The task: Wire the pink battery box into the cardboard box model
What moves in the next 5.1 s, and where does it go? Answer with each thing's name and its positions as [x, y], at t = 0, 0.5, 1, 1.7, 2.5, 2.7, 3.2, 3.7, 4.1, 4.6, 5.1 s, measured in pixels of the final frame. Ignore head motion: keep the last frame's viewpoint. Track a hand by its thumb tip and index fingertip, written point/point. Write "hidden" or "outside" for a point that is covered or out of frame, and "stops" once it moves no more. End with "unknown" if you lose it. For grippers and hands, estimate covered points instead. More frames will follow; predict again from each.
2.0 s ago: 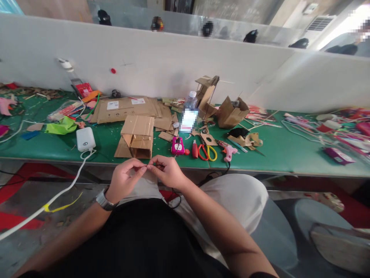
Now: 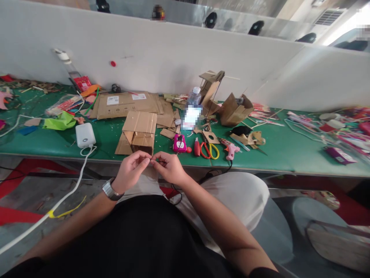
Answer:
left hand: [149, 159]/[150, 159] [149, 160]/[149, 163] [149, 158]/[148, 160] [150, 159]/[149, 163] [150, 163]/[149, 166] [150, 162]/[149, 167] [152, 163]/[149, 168] [147, 161]/[146, 166] [148, 160]/[148, 163] [148, 161]/[148, 162] [151, 164]/[150, 166]

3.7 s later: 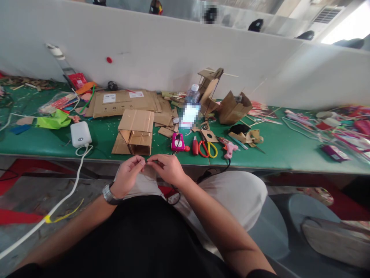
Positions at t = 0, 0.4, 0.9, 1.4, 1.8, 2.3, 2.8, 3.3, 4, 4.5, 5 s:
right hand: [148, 163]/[146, 163] [147, 166]/[146, 165] [148, 165]/[147, 164] [148, 164]/[142, 162] [148, 164]/[146, 163] [148, 165]/[145, 164] [147, 165]/[144, 164] [147, 165]/[145, 164] [147, 165]/[146, 165] [147, 166]/[145, 165] [144, 171]/[142, 170]

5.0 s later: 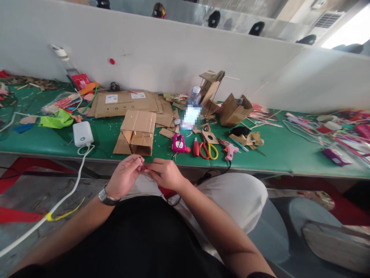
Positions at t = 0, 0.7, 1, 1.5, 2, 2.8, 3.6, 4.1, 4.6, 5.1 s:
left hand: [141, 159]/[140, 161] [148, 166]/[144, 175] [148, 166]/[145, 171] [147, 164]/[145, 171] [147, 163]/[144, 170] [147, 166]/[147, 171] [148, 165]/[146, 167] [150, 168]/[146, 170] [146, 166]/[145, 170] [148, 168]/[145, 168]
right hand: [145, 171]/[143, 170] [149, 166]/[144, 167] [148, 166]/[147, 165] [151, 167]/[145, 167] [151, 168]/[146, 169] [151, 165]/[147, 166] [147, 165]/[147, 165] stops

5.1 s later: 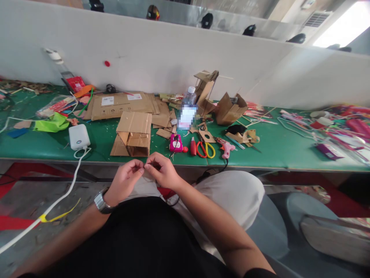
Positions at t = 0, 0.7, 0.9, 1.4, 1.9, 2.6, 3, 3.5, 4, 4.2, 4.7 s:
left hand: [146, 168]/[143, 169] [144, 166]/[142, 168] [143, 166]/[142, 167] [143, 167]/[142, 168] [143, 172]/[143, 172] [139, 164]/[138, 165] [138, 163]/[138, 163] [138, 163]/[138, 164] [144, 167]/[144, 164] [143, 166]/[142, 165] [142, 165]/[142, 165]
right hand: [145, 165]/[147, 166] [144, 166]/[145, 166] [144, 166]/[145, 166] [145, 170]/[146, 169] [143, 174]/[146, 171] [144, 171]/[144, 170] [145, 170]/[144, 168] [147, 167]/[146, 166] [146, 167]/[145, 167] [147, 166]/[147, 167] [150, 164]/[149, 166]

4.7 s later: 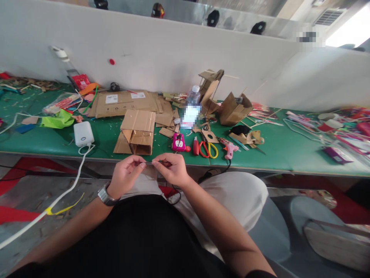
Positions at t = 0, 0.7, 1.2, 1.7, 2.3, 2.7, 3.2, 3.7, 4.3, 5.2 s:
thin black wire: [149, 162] [149, 160] [150, 160] [151, 166] [152, 170] [152, 171] [149, 165] [146, 166] [145, 168] [147, 153]
left hand: [145, 163]/[144, 163] [142, 160]/[145, 157] [141, 160]/[145, 158] [146, 166]/[150, 166] [148, 169]/[152, 173] [149, 169]/[151, 173] [146, 167]/[149, 165] [143, 164]/[145, 168] [146, 162]/[145, 170] [143, 155]/[145, 149]
right hand: [153, 162]/[152, 164] [152, 162]/[151, 163] [154, 161]/[152, 162] [156, 165]/[153, 164] [155, 170]/[154, 172] [155, 170]/[156, 173] [148, 170]/[151, 168] [148, 166]/[148, 169] [145, 170]/[147, 169] [151, 153]/[149, 151]

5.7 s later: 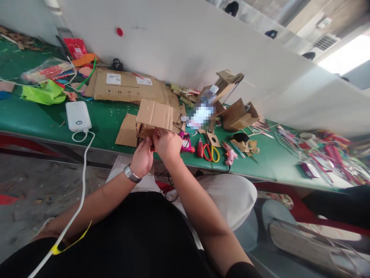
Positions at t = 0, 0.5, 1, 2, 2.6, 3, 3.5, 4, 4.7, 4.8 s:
cardboard box model: [154, 123] [155, 123] [155, 124] [155, 123] [155, 123] [159, 123] [163, 128] stops
thin black wire: [138, 139] [139, 140] [139, 140] [138, 140] [140, 139] [142, 141] [145, 144] stops
left hand: [150, 135]/[155, 137] [150, 136]/[156, 137] [150, 135]/[154, 140] [151, 134]/[152, 142] [151, 134]/[155, 139] [153, 136]/[156, 140] [157, 142]/[160, 148] stops
right hand: [156, 131]/[156, 135] [157, 131]/[157, 134] [157, 134]/[156, 132] [157, 134]/[157, 131] [160, 132]/[160, 131] [158, 130]/[162, 134] [163, 136]/[163, 135] [164, 141]/[163, 140] [166, 141]/[166, 139] [166, 140]/[167, 142]

